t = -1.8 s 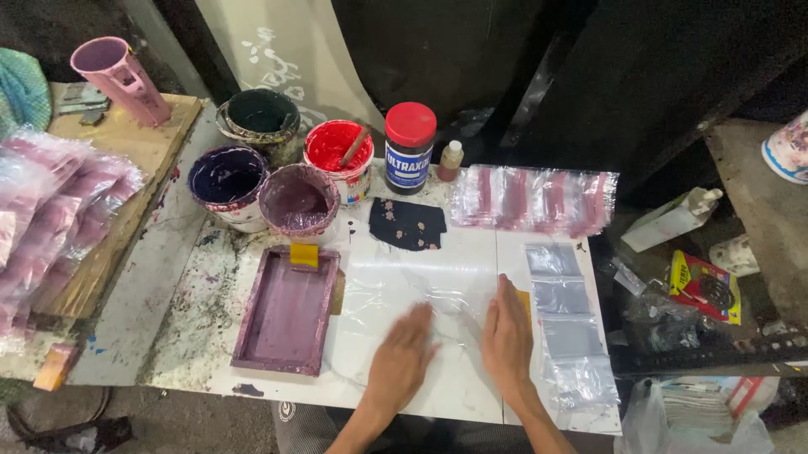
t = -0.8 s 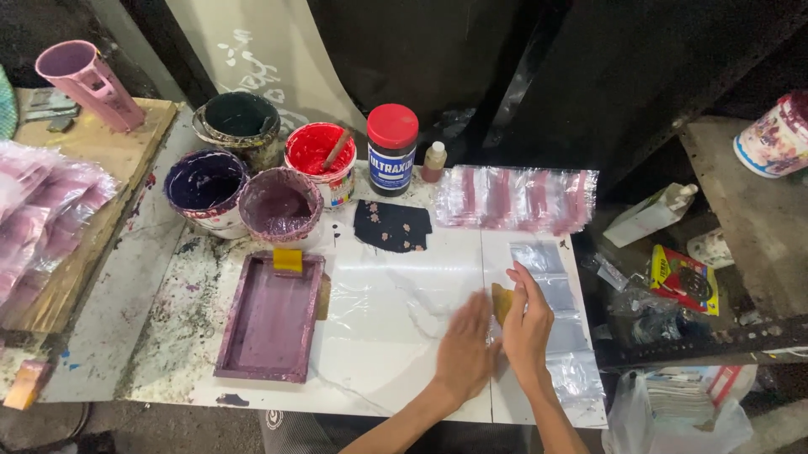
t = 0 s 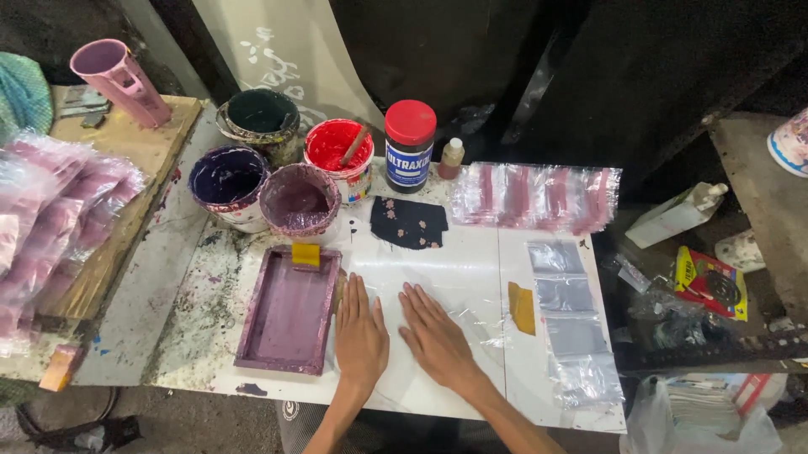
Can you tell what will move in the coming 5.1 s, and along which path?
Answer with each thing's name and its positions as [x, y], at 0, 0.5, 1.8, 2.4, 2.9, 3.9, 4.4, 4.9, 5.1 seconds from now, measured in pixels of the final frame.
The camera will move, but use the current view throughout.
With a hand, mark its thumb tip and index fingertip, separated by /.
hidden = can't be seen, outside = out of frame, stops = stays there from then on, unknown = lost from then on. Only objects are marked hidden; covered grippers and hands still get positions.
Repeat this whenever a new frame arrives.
left hand: [377, 303]/[357, 276] [341, 287]/[340, 258] [336, 290]/[340, 266] [340, 295]/[350, 268] [346, 297]/[356, 271] [434, 334]/[419, 295] [481, 353]/[471, 310] [521, 379]/[520, 346] [505, 339]/[485, 298]
right hand: [400, 329]/[401, 293] [357, 316]/[356, 278] [354, 364]/[346, 323] [375, 340]/[366, 298] [359, 373]/[353, 334] [492, 285]/[481, 270] [517, 281]/[497, 268] [533, 279]/[515, 264] [537, 279]/[520, 263]

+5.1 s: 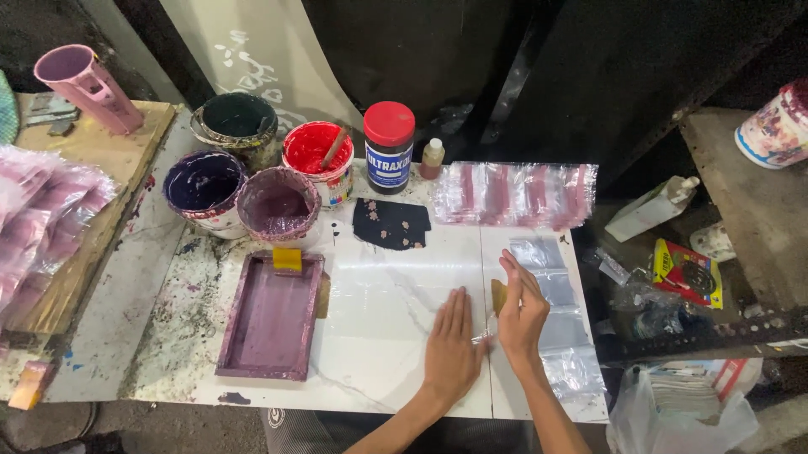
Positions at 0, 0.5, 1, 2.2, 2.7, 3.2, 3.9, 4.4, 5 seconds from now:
left hand: [489, 336]/[468, 295] [451, 338]/[434, 300] [432, 348]/[427, 312] [380, 295]/[396, 315] [364, 270]/[385, 275] [351, 262]/[375, 261] [337, 262]/[360, 260] [338, 267]/[361, 265] [423, 367]/[424, 326]
right hand: [516, 274]/[500, 260] [463, 296]/[460, 262] [446, 294]/[435, 265] [392, 380]/[378, 334] [401, 370]/[386, 324] [387, 349]/[378, 306] [347, 342]/[338, 305] [349, 388]/[329, 356] [454, 314]/[439, 299]

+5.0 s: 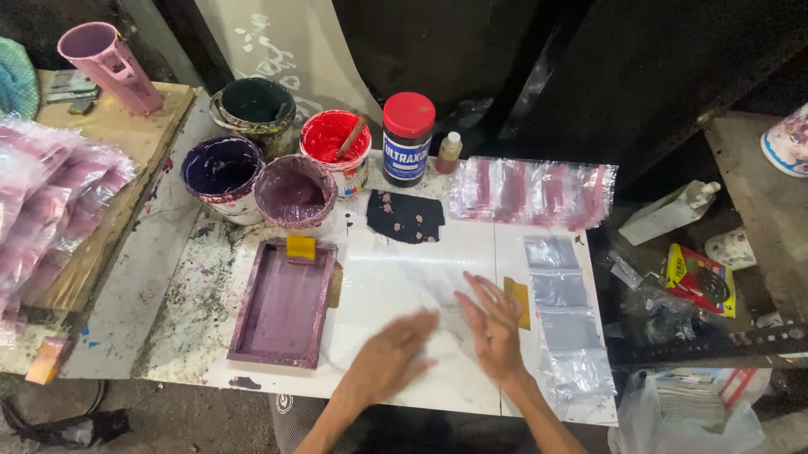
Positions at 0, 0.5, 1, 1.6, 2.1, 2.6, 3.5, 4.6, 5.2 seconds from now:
purple ink-stained screen printing frame: [283, 304] [283, 304] [283, 304] [284, 305] [284, 302] [325, 310] [350, 300] stops
left hand: [434, 361]/[437, 321] [456, 384]/[465, 354] [457, 378]/[473, 374] [246, 274]/[241, 272] [248, 268]/[250, 285] [288, 288]/[297, 291] [315, 282]/[322, 275] [310, 290]/[320, 282] [305, 291]/[314, 281]
right hand: [468, 310]/[453, 294] [482, 295]/[463, 281] [478, 288]/[457, 277] [355, 311]/[346, 286] [331, 306]/[329, 285] [377, 310]/[368, 293] [399, 299]/[393, 283] [402, 297]/[392, 281] [428, 286]/[416, 273]

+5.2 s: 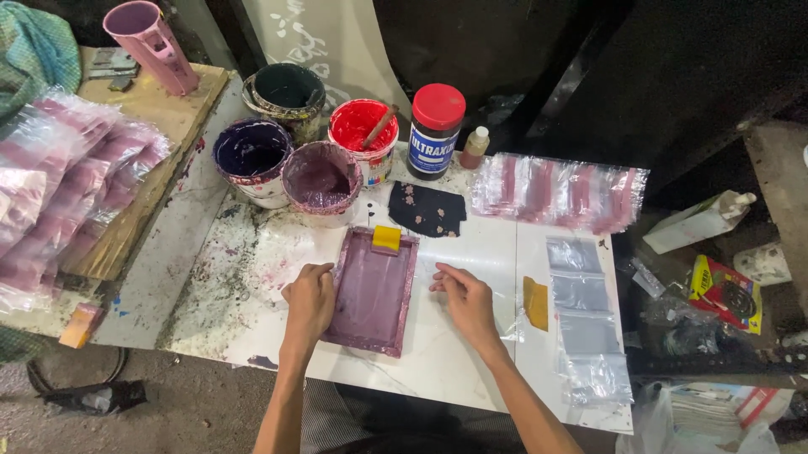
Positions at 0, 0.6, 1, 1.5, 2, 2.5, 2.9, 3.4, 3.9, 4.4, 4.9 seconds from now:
small yellow squeegee: [386, 238] [386, 238] [386, 238] [386, 238] [386, 238] [386, 238] [382, 254] [377, 268] [371, 291] [367, 247] [359, 319]
left hand: [325, 276]/[334, 267] [327, 276]/[338, 268] [326, 274]/[337, 268] [326, 274]/[337, 267] [326, 274]/[335, 266] [351, 358]/[342, 263] [331, 358]/[344, 263] [331, 355]/[343, 272] [324, 345]/[346, 275] [329, 334]/[346, 276] [340, 355]/[341, 266]
right hand: [447, 279]/[436, 266] [422, 303]/[408, 294] [423, 303]/[410, 292] [424, 301]/[412, 290] [422, 302]/[410, 291] [395, 236]/[393, 220] [382, 259]/[379, 255] [380, 279]/[377, 276] [374, 300]/[372, 300] [369, 249]/[371, 253] [368, 330]/[365, 319]

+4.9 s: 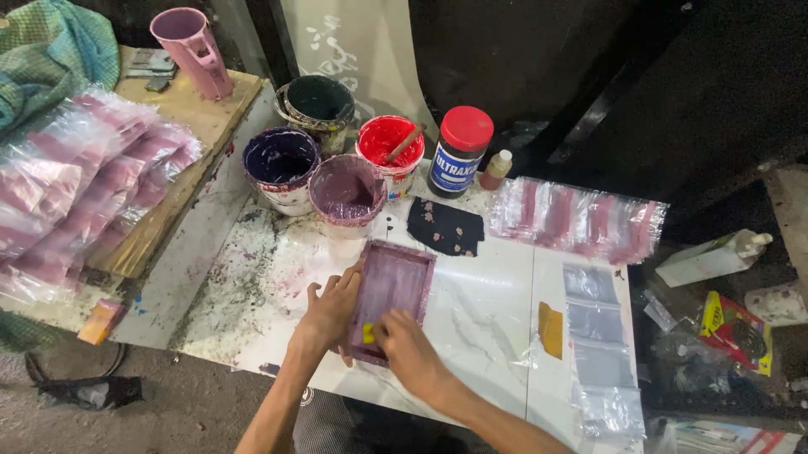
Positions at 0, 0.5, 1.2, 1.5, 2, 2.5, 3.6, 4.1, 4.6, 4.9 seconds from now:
small yellow squeegee: [371, 333] [391, 280] [390, 284] [373, 343] [375, 345] [395, 273] [384, 300] [388, 294] [386, 325] [388, 306]
right hand: [380, 345]/[378, 333] [392, 284]/[393, 286] [396, 288]/[392, 288] [387, 350]/[375, 342] [385, 346]/[378, 350] [394, 278]/[392, 272] [388, 312]/[388, 307] [390, 299]/[392, 307] [395, 332]/[388, 331] [389, 316]/[388, 315]

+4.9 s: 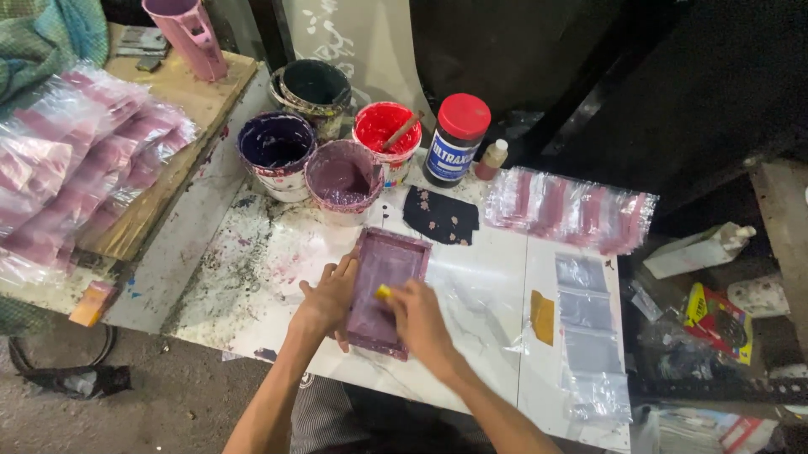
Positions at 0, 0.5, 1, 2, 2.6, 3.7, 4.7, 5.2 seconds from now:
small yellow squeegee: [385, 293] [373, 308] [384, 268] [392, 250] [396, 243] stops
left hand: [338, 349]/[357, 274] [351, 349]/[357, 262] [350, 351]/[356, 260] [339, 347]/[358, 273] [339, 345]/[359, 269] [354, 279]/[350, 267] stops
right hand: [386, 302]/[385, 301] [380, 318]/[373, 302] [396, 271]/[388, 268] [391, 249]/[391, 245] [408, 237]/[403, 227] [427, 306]/[426, 286] stops

